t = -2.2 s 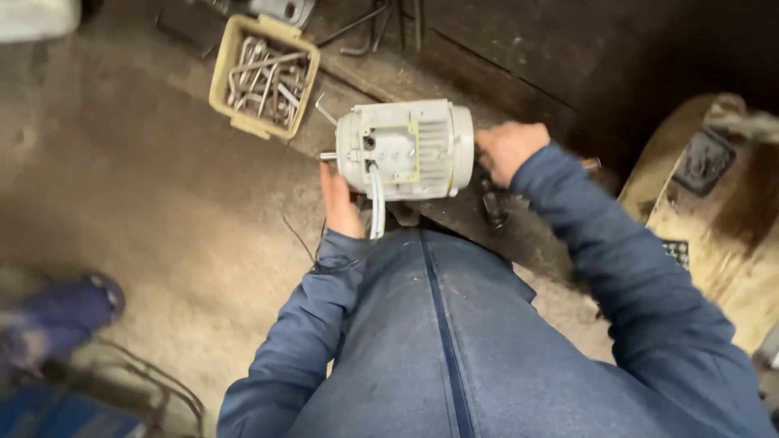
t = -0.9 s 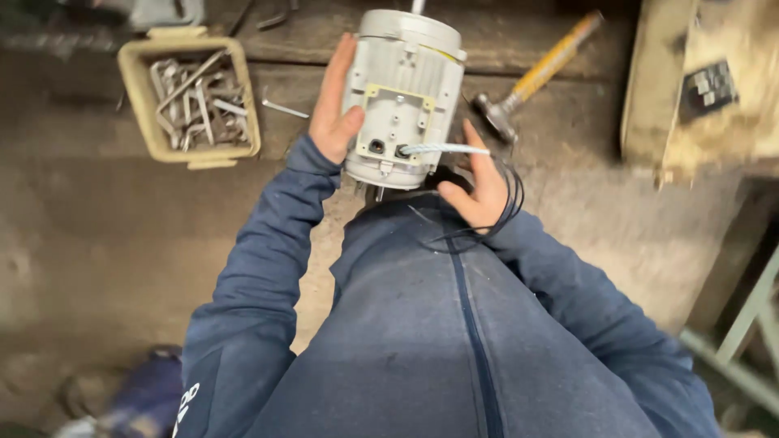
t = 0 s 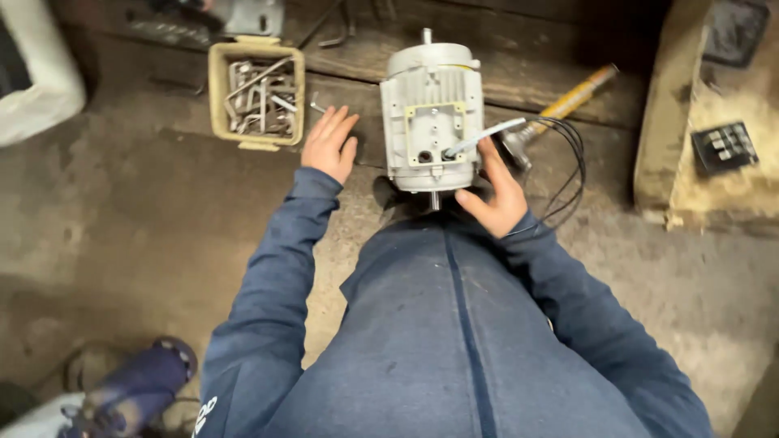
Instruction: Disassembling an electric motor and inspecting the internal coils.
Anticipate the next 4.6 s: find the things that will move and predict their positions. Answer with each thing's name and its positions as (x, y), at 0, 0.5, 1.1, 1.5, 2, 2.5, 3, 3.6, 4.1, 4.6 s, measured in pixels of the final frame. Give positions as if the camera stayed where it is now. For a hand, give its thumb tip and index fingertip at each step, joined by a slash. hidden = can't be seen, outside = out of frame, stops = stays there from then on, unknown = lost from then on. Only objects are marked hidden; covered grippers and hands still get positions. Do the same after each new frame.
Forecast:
grey finned motor housing with copper coils: (432, 125) (451, 116) (451, 116) (451, 116) (451, 116) (451, 116) (451, 116) (381, 66) (406, 17) (412, 53)
round grey motor end cover with rotor shaft: (430, 56) (447, 52) (447, 52) (447, 52) (447, 52) (447, 52) (447, 52) (377, 17) outside (402, 9)
small silver hex key: (319, 108) (314, 105) (325, 114) (332, 119) (340, 126) hidden hidden (308, 109) stops
left hand: (351, 138)/(351, 114) (324, 130)/(333, 105) (333, 139)/(336, 121) (340, 140)/(340, 116) (334, 134)/(334, 103) (334, 131)/(340, 99) (351, 95)/(345, 77) (362, 88)/(369, 70) (366, 93)/(369, 70) (371, 93)/(371, 61)
right hand: (461, 195)/(484, 141) (479, 215)/(480, 185) (474, 230)/(469, 206) (465, 229)/(458, 207) (462, 228)/(455, 206) (462, 227)/(456, 206) (479, 186)/(473, 169) (433, 76)/(427, 67) (432, 68)/(427, 55) (433, 74)/(434, 52)

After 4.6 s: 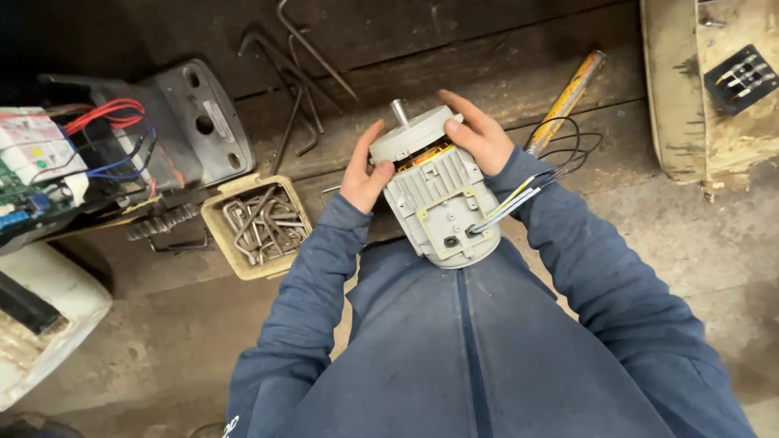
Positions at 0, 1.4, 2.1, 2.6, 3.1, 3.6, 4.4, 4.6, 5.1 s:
grey finned motor housing with copper coils: (443, 204) (520, 281) (545, 250) (482, 217) (454, 209) (510, 233) (593, 258) (591, 251) (633, 258)
round grey motor end cover with rotor shaft: (411, 133) (431, 173) (416, 144) (367, 125) (323, 112) (387, 140) (477, 179) (481, 180) (508, 165)
left hand: (388, 160)/(378, 123) (375, 112)/(376, 94) (363, 91)/(369, 78) (347, 112)/(356, 97) (301, 101)/(313, 95) (350, 108)/(350, 104) (416, 124)/(398, 135) (418, 123)/(396, 132) (444, 108)/(427, 113)
right hand: (448, 124)/(441, 95) (452, 162)/(438, 129) (457, 265)/(484, 195) (461, 265)/(493, 186) (465, 261)/(489, 191) (485, 270)/(490, 226) (483, 271)/(484, 236) (476, 265)/(476, 233) (489, 259)/(508, 227)

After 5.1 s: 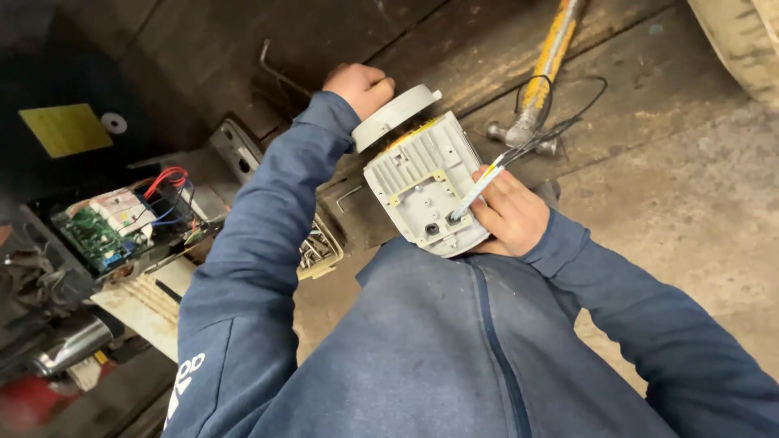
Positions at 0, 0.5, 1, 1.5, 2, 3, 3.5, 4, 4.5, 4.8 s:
grey finned motor housing with copper coils: (432, 186) (409, 192) (408, 190) (418, 197) (424, 195) (413, 166) (409, 142) (421, 142) stops
round grey motor end cover with rotor shaft: (394, 117) (361, 124) (368, 135) (410, 170) (422, 180) (444, 176) (459, 197) (478, 189) (444, 163) (442, 153)
left hand: (389, 82)/(381, 93) (354, 82)/(346, 94) (350, 91)/(340, 107) (388, 140)/(365, 156) (408, 159)/(378, 167) (333, 167)/(378, 124) (329, 173)/(382, 121) (355, 176)/(357, 153) (363, 173)/(369, 139) (365, 165)/(371, 130)
right hand: (472, 242)/(473, 197) (460, 226)/(462, 194) (463, 222)/(464, 187) (483, 178)/(480, 135) (473, 166)/(443, 133) (464, 166)/(458, 105) (466, 158)/(467, 112) (537, 196)/(536, 165) (461, 139)/(470, 120) (446, 131)/(454, 133)

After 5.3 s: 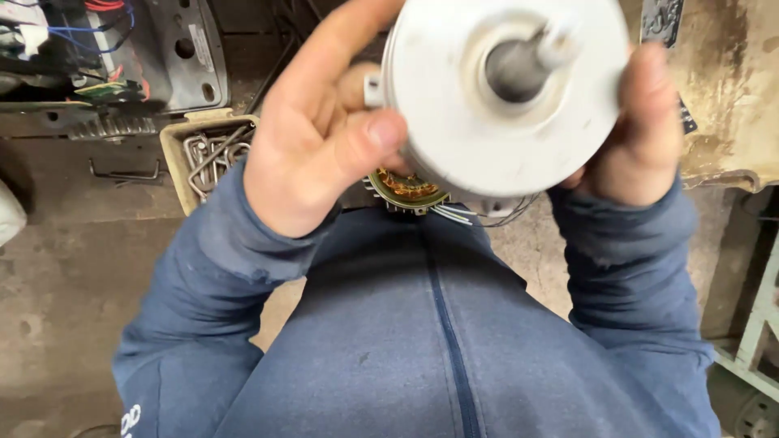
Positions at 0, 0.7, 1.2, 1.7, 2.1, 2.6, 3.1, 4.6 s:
grey finned motor housing with copper coils: (409, 189) (409, 189) (409, 189) (442, 159) (438, 158) (438, 158) (437, 167) (437, 180)
round grey motor end cover with rotor shaft: (505, 79) (498, 34) hidden hidden hidden hidden hidden hidden
left hand: (393, 124)/(385, 5) (409, 20)/(426, 7) (367, 80)/(374, 65) (414, 142)/(418, 98) (408, 130)/(410, 93) (406, 136)/(404, 96) (406, 138)/(409, 101) (403, 161)/(413, 119)
right hand: (649, 70)/(550, 58) (607, 23)/(581, 22) (574, 16)/(568, 14) (539, 29)/(546, 24) (473, 169)/(495, 126) (475, 164)/(492, 119) (498, 140)/(492, 129) (497, 140)/(489, 133)

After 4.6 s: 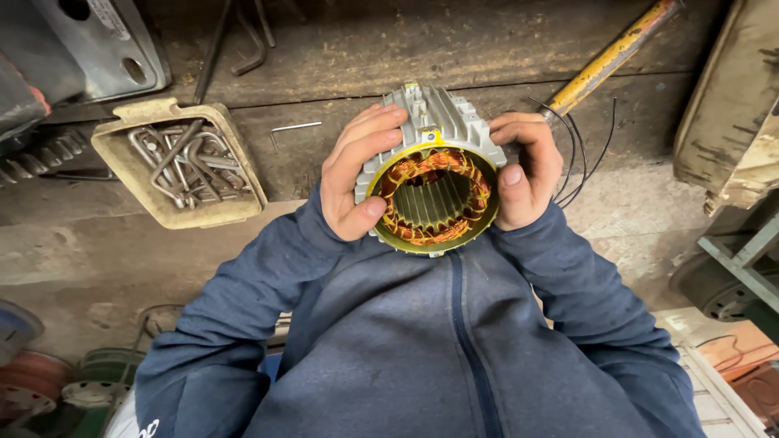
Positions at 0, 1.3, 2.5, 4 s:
right hand: (507, 169)/(500, 136) (507, 167)/(501, 134) (504, 169)/(500, 135) (473, 233)/(451, 206)

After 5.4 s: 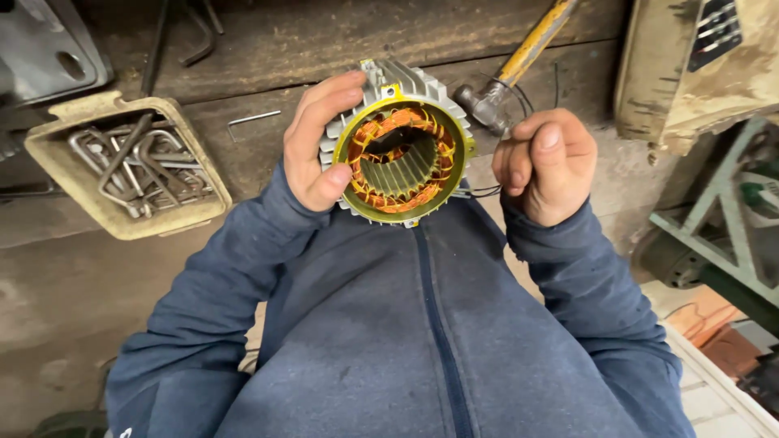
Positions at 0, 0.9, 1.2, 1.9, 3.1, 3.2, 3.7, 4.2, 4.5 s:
grey finned motor housing with copper coils: (396, 146) (421, 157) (419, 156) (413, 165) (402, 165) stops
left hand: (347, 168)/(353, 92) (366, 193)/(370, 113) (369, 193)/(374, 110) (364, 195)/(371, 110) (350, 195)/(359, 108) stops
right hand: (554, 132)/(523, 141) (489, 138)/(482, 128) (488, 128)/(481, 123) (437, 250)/(432, 197) (378, 276)/(371, 189) (374, 276)/(368, 182) (367, 258)/(360, 168) (385, 273)/(368, 182) (402, 271)/(388, 206)

